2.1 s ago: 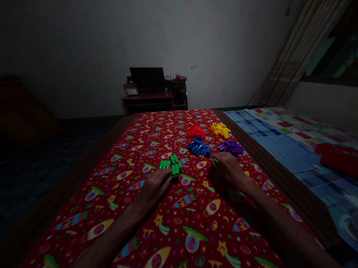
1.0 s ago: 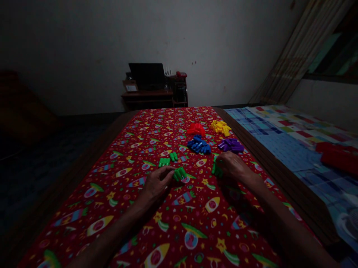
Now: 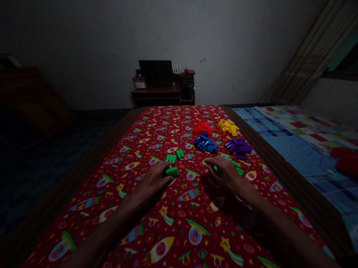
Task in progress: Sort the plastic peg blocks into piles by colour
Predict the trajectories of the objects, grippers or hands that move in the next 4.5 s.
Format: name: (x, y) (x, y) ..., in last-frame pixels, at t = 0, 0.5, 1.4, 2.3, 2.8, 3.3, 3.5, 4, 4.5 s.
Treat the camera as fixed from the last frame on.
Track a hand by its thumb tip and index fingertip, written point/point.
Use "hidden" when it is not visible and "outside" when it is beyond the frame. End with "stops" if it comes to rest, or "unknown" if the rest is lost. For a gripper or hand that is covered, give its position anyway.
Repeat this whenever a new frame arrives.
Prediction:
green three-peg block: (171, 159) (171, 159) (171, 159) (169, 155) (168, 156) (213, 154) hidden hidden hidden
green two-peg block: (180, 153) (180, 153) (180, 153) (181, 153) (203, 148) hidden hidden hidden hidden
green three-peg block: (172, 172) (212, 173) hidden hidden hidden hidden hidden hidden hidden
left hand: (173, 177)/(174, 167) (177, 180)/(180, 171) (219, 163)/(224, 153) (172, 157)/(172, 147) (172, 158)/(171, 149) (215, 157)/(217, 151) (221, 165)/(224, 155) (227, 183)/(227, 155) (227, 163)/(226, 154)
right hand: (208, 167)/(204, 165) (219, 173)/(213, 172) (226, 151)/(225, 156) (182, 167)/(178, 165) (202, 155)/(198, 151) (228, 166)/(223, 157) (236, 170)/(232, 155) (226, 181)/(228, 156) (223, 177)/(227, 156)

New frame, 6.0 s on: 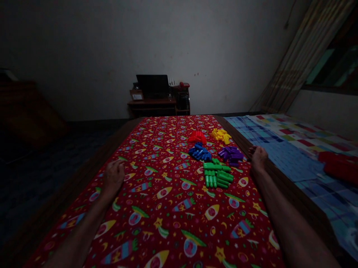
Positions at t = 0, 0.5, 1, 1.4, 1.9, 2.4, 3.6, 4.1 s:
left hand: (122, 165)/(126, 163) (116, 169)/(121, 168) stops
right hand: (258, 145)/(252, 148) (251, 149)/(246, 150) (252, 148)/(247, 150) (251, 143)/(246, 146) (215, 162)/(217, 161) (215, 171)/(215, 171) (250, 150)/(246, 152) (249, 150)/(245, 152)

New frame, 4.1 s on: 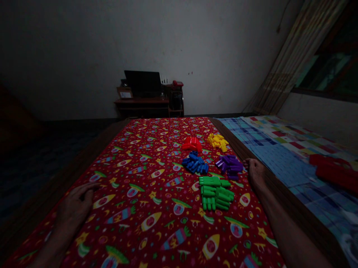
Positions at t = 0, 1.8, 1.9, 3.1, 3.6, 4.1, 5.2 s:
bunch of green peg blocks: (215, 193) (215, 193) (215, 193) (205, 199) (177, 194) (148, 188) (150, 205)
bunch of yellow peg blocks: (218, 142) (201, 142) (193, 146) (171, 162) (152, 159) (150, 157) (145, 154)
bunch of red peg blocks: (192, 144) (188, 145) (180, 147) (152, 163) hidden hidden hidden
bunch of blue peg blocks: (195, 164) (195, 164) (195, 164) (180, 179) (135, 181) hidden hidden
bunch of purple peg blocks: (229, 165) (220, 165) (216, 166) (201, 177) (163, 171) (145, 183) (145, 183)
right hand: (250, 159)/(245, 161) (197, 130)/(192, 133) (186, 133)/(182, 138) (215, 165)/(205, 162) (181, 152)/(172, 154) (182, 152)/(180, 155) (156, 145)/(156, 150)

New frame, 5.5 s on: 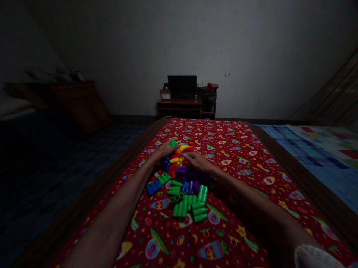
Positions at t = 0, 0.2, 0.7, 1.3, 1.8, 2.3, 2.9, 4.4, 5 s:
bunch of green peg blocks: (188, 201) (188, 201) (195, 204) hidden hidden hidden hidden hidden hidden
heap of mixed-colour peg blocks: hidden hidden hidden (180, 171) (182, 174) (181, 175) (181, 171) (182, 172) (195, 175)
left hand: (182, 144)/(178, 138) (188, 147)/(189, 144) (187, 217)/(196, 197) (180, 167)/(181, 157) (168, 164)/(167, 156) (185, 217)/(192, 197) (173, 192)/(177, 178) (175, 144)/(181, 144) (184, 151)/(186, 148)
right hand: (182, 155)/(179, 160) (184, 152)/(180, 158) (176, 150)/(176, 149) (193, 176)/(184, 173) (198, 207)/(191, 179) (202, 201)/(191, 184) (208, 180)/(203, 164) (248, 171)/(244, 166) (248, 171)/(245, 166)

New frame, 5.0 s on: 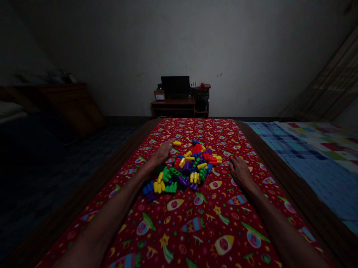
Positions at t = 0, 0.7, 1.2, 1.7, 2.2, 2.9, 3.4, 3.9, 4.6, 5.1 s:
heap of mixed-colour peg blocks: (183, 169) (181, 167) (200, 171) (199, 172) (204, 177) (199, 164) (192, 164) (193, 167) (196, 172) (192, 167)
left hand: (172, 148)/(176, 145) (147, 167)/(153, 158) (203, 170)/(204, 157) (185, 138)/(187, 137) (213, 156)/(215, 158) (209, 185)/(216, 177) (198, 188)/(204, 173) unknown
right hand: (231, 163)/(229, 159) (231, 163)/(228, 160) (231, 163)/(228, 160) (231, 164)/(229, 159) (230, 163)/(229, 159) (231, 163)/(229, 159) (211, 165)/(207, 158) (205, 141)/(202, 149) (194, 141)/(190, 147) (213, 160)/(207, 154)

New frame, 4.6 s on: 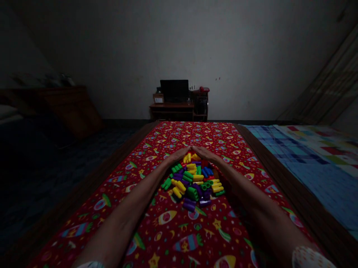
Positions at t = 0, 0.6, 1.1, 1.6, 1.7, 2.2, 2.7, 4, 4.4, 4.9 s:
heap of mixed-colour peg blocks: (192, 179) (188, 174) (193, 173) (186, 172) stops
yellow two-peg block: hidden hidden hidden (212, 166) (220, 160) (237, 150) (237, 150) (237, 150) (237, 150) hidden
yellow three-peg block: hidden hidden (213, 180) (213, 180) (213, 180) (213, 180) (232, 155) hidden (238, 156) hidden
yellow peg block: hidden hidden hidden (189, 159) (189, 159) (189, 159) (189, 159) (189, 159) (190, 162) (232, 145)
left hand: (192, 144)/(195, 149) (204, 199)/(212, 190) (176, 164)/(183, 158) (165, 157)/(169, 158) stops
right hand: (191, 145)/(187, 151) (210, 166)/(205, 159) (218, 162)/(214, 160) (214, 168)/(212, 165) (222, 162)/(222, 159) (229, 160)/(229, 161) (230, 160)/(227, 152) (235, 153)/(231, 153) (191, 158)/(188, 155) (233, 140)/(231, 140)

